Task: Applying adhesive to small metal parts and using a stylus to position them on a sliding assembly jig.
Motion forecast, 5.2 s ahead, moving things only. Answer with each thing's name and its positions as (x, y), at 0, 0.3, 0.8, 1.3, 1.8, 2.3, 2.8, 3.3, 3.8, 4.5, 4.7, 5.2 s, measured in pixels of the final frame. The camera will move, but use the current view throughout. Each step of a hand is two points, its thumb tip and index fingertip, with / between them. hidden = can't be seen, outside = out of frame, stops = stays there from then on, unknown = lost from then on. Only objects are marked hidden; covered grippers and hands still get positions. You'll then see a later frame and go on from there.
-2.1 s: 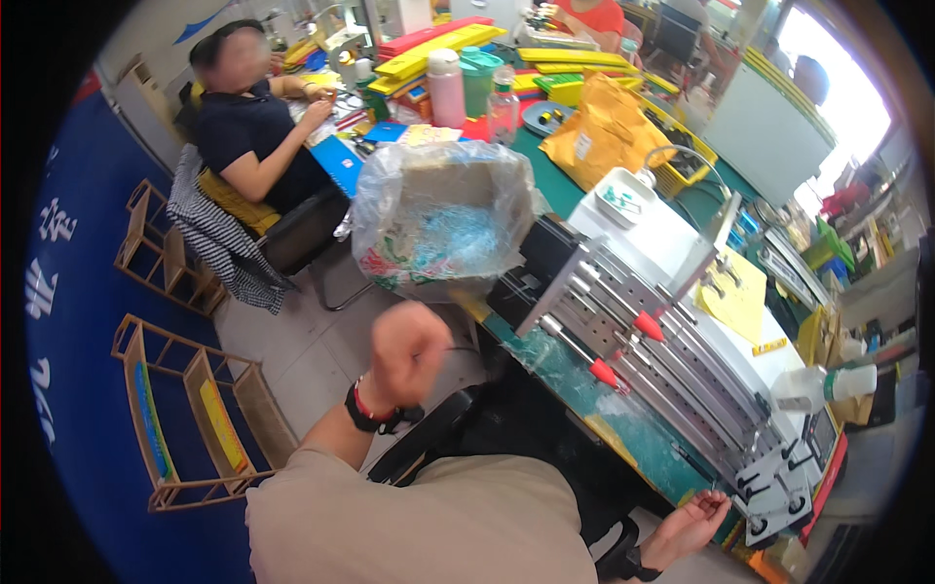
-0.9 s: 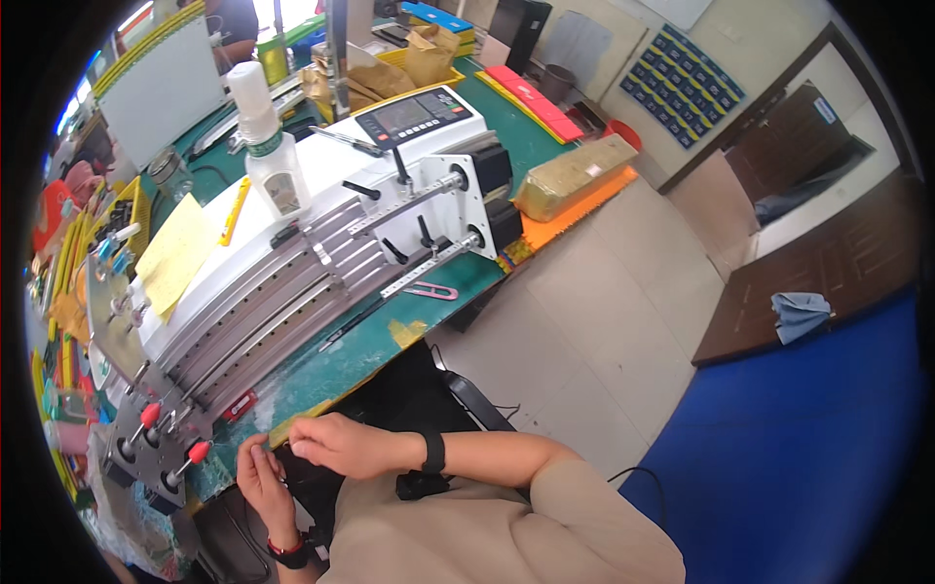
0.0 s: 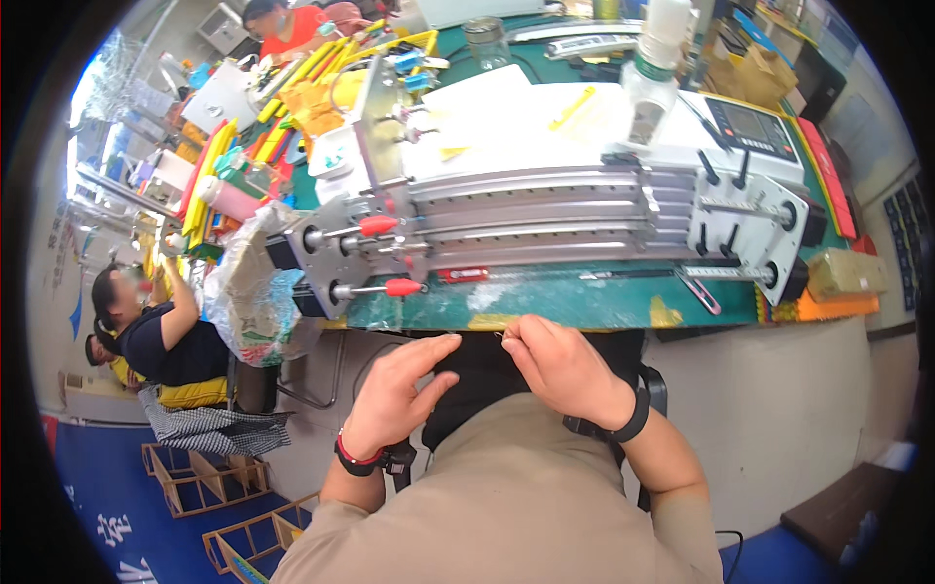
thin fishing line: hidden hidden hidden hidden hidden hidden hidden (611, 340) (681, 326) (612, 335) (577, 347) (574, 340)
left hand: (453, 378)/(461, 335) (626, 372)/(629, 358) (775, 382)/(794, 370) (736, 342)/(781, 304) (730, 341)/(778, 302) (737, 345)/(784, 304) (663, 428)/(679, 416) (605, 345)/(602, 338) (655, 330)/(661, 327) (567, 354)/(557, 374) (455, 380)/(463, 386) (481, 361)/(486, 370)
right hand: (509, 346)/(516, 341) (634, 371)/(644, 371) (782, 385)/(785, 385) (849, 311)/(847, 317) (837, 322)/(843, 322) (838, 312)/(844, 311) (688, 508)/(692, 507) (611, 351)/(622, 341) (718, 308)/(719, 308) (710, 309)/(700, 316) (683, 290)/(677, 301) (698, 291)/(689, 300)

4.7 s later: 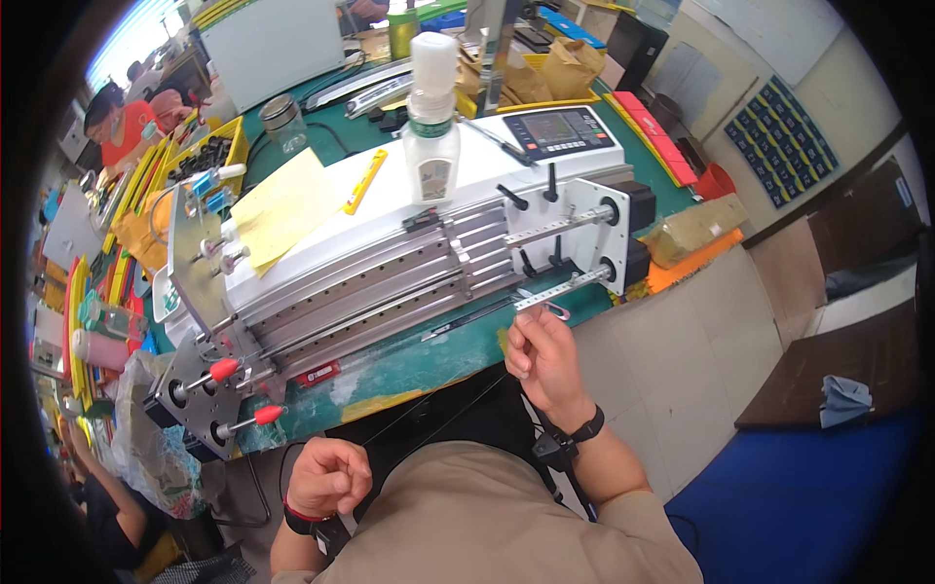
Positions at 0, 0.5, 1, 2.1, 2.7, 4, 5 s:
thin fishing line: (438, 409) (435, 400) (347, 407) (319, 357) hidden hidden hidden
left hand: (346, 479)/(356, 481) (363, 448)/(370, 456) (303, 410)/(289, 406) (312, 386)/(304, 381) (289, 405)/(286, 403) (296, 446)/(290, 455) (494, 413)/(494, 400)
right hand: (523, 314)/(521, 325) (539, 306)/(533, 318) (424, 407)/(430, 397) (336, 353)/(350, 350) (458, 337)/(452, 351) (518, 230)/(511, 234) (504, 413)/(517, 411)

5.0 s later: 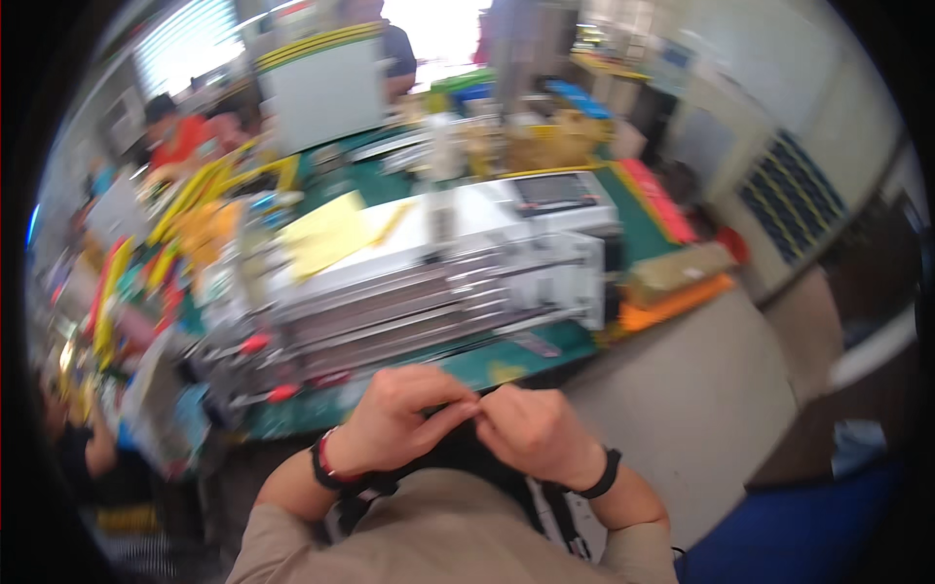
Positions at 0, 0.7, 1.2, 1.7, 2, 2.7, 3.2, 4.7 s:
left hand: (470, 413)/(471, 401) (592, 378)/(614, 333) (587, 381)/(610, 335) (578, 410)/(602, 369) (547, 446)/(553, 431) (495, 367)/(502, 353) (512, 300)/(538, 297) (284, 352)/(274, 336)
right hand: (480, 418)/(490, 415) (701, 300)/(702, 305) (683, 315)/(689, 314) (614, 478)/(616, 478) (564, 458)/(568, 456) (564, 277)/(567, 285) (568, 342)/(558, 355) (301, 357)/(292, 350)

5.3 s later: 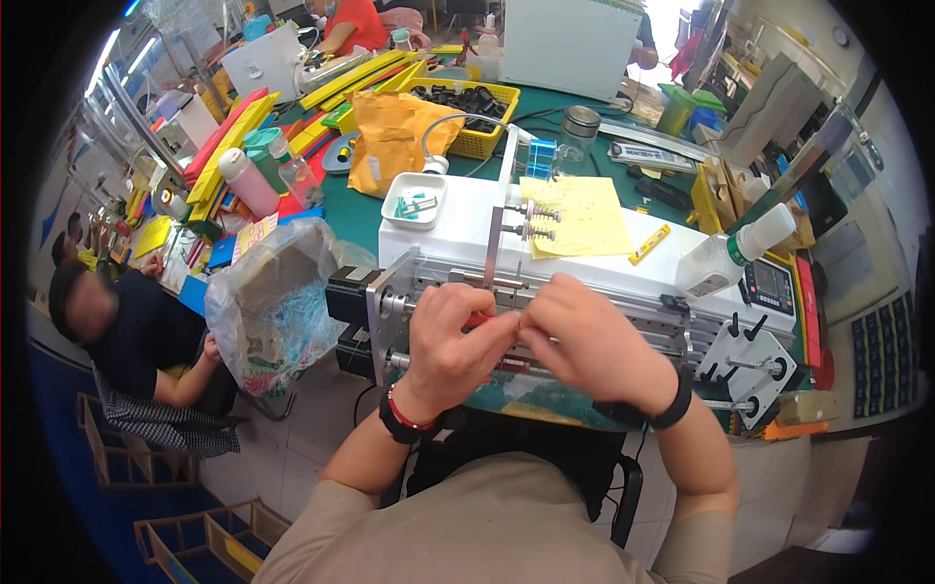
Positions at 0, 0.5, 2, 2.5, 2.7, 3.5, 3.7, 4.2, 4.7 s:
small white glue bottle: (768, 229) (768, 229) (768, 229) (772, 220) (788, 213) (563, 273) (566, 272) (593, 306) (546, 352)
left hand: (507, 334)/(509, 319) (532, 389)/(531, 386) (530, 426)/(510, 423) (502, 449)/(481, 437) (493, 403)/(467, 379) (499, 375)/(497, 370) (502, 375)/(502, 368) (505, 401)/(499, 384) (460, 385)/(457, 378)
right hand: (524, 343)/(527, 328) (550, 437)/(560, 435) (572, 455)/(596, 462) (766, 217)/(792, 212) (784, 202)/(789, 212) (528, 272)/(551, 249) (532, 269)/(556, 245) (560, 299)/(583, 273) (519, 352)/(536, 333)

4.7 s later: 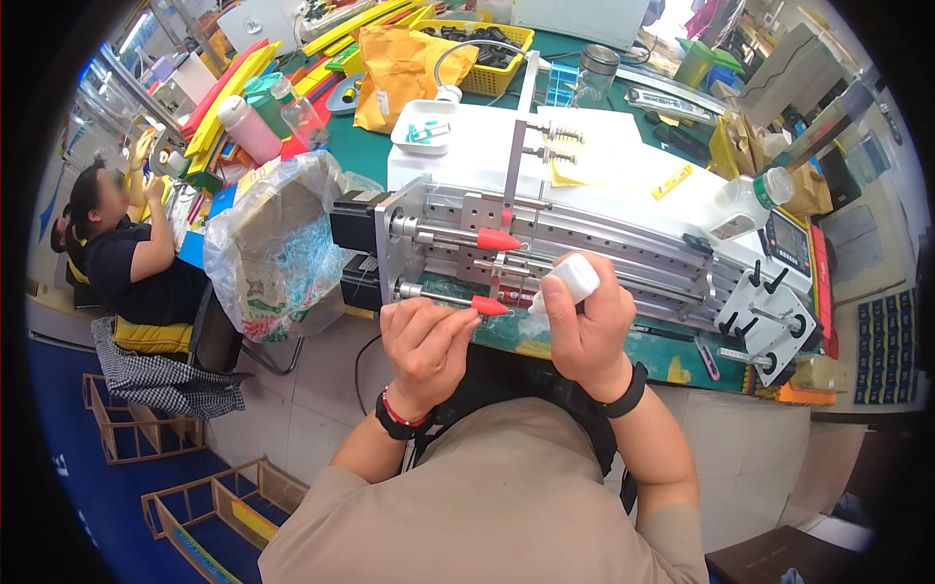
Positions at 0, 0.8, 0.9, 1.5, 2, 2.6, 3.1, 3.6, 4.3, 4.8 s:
small white glue bottle: (571, 280) (572, 284) (622, 293) (798, 159) (795, 177) stops
black pen-shaped craft knife: hidden hidden hidden hidden (630, 331) (609, 405) (555, 366) (573, 395) (615, 322) (609, 314)
left hand: (473, 321)/(471, 313) (508, 354)/(508, 347) (511, 355)/(512, 348) (524, 338)/(524, 332) (524, 319)/(526, 311) (496, 319)/(515, 305) (495, 321)/(509, 309) (465, 328)/(491, 307) (499, 285)/(524, 279) (498, 289)/(514, 283)
right hand: (541, 281)/(559, 262) (536, 286)/(558, 267) (584, 288)/(608, 266) (787, 171)/(798, 173) (640, 345)/(647, 333) (587, 400)/(575, 378) (527, 354)/(537, 335) (547, 389)/(557, 372) (596, 316)/(600, 281) (586, 297)/(589, 271)

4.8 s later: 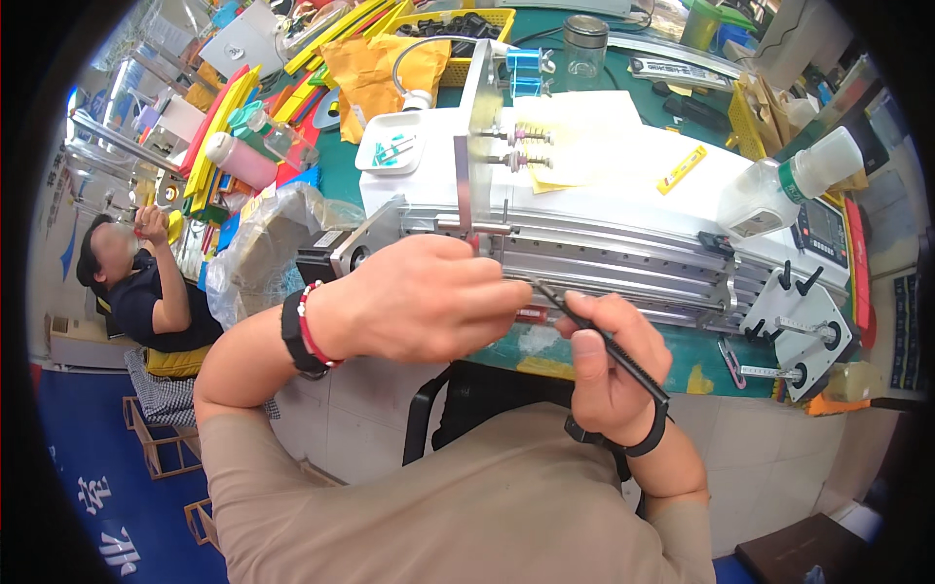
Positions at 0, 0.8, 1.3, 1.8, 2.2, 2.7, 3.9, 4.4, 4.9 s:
black pen-shaped craft knife: (602, 340) (561, 319) (645, 409) (587, 317) (585, 351) (663, 343) stops
left hand: (479, 315)/(492, 310) (490, 267)/(493, 254) (491, 255)/(499, 248) (495, 267)/(498, 255) (502, 262)/(508, 252) (443, 415)/(464, 413) (550, 403)/(554, 399) (472, 354)/(513, 345) (668, 439)/(674, 434)
right hand: (568, 327)/(572, 297) (528, 321)/(532, 294) (639, 415)/(629, 396) (556, 317)/(558, 299) (557, 357)/(563, 338) (758, 367)/(746, 366) (739, 365)/(731, 362) (649, 349)/(640, 363) (674, 442)/(683, 445)

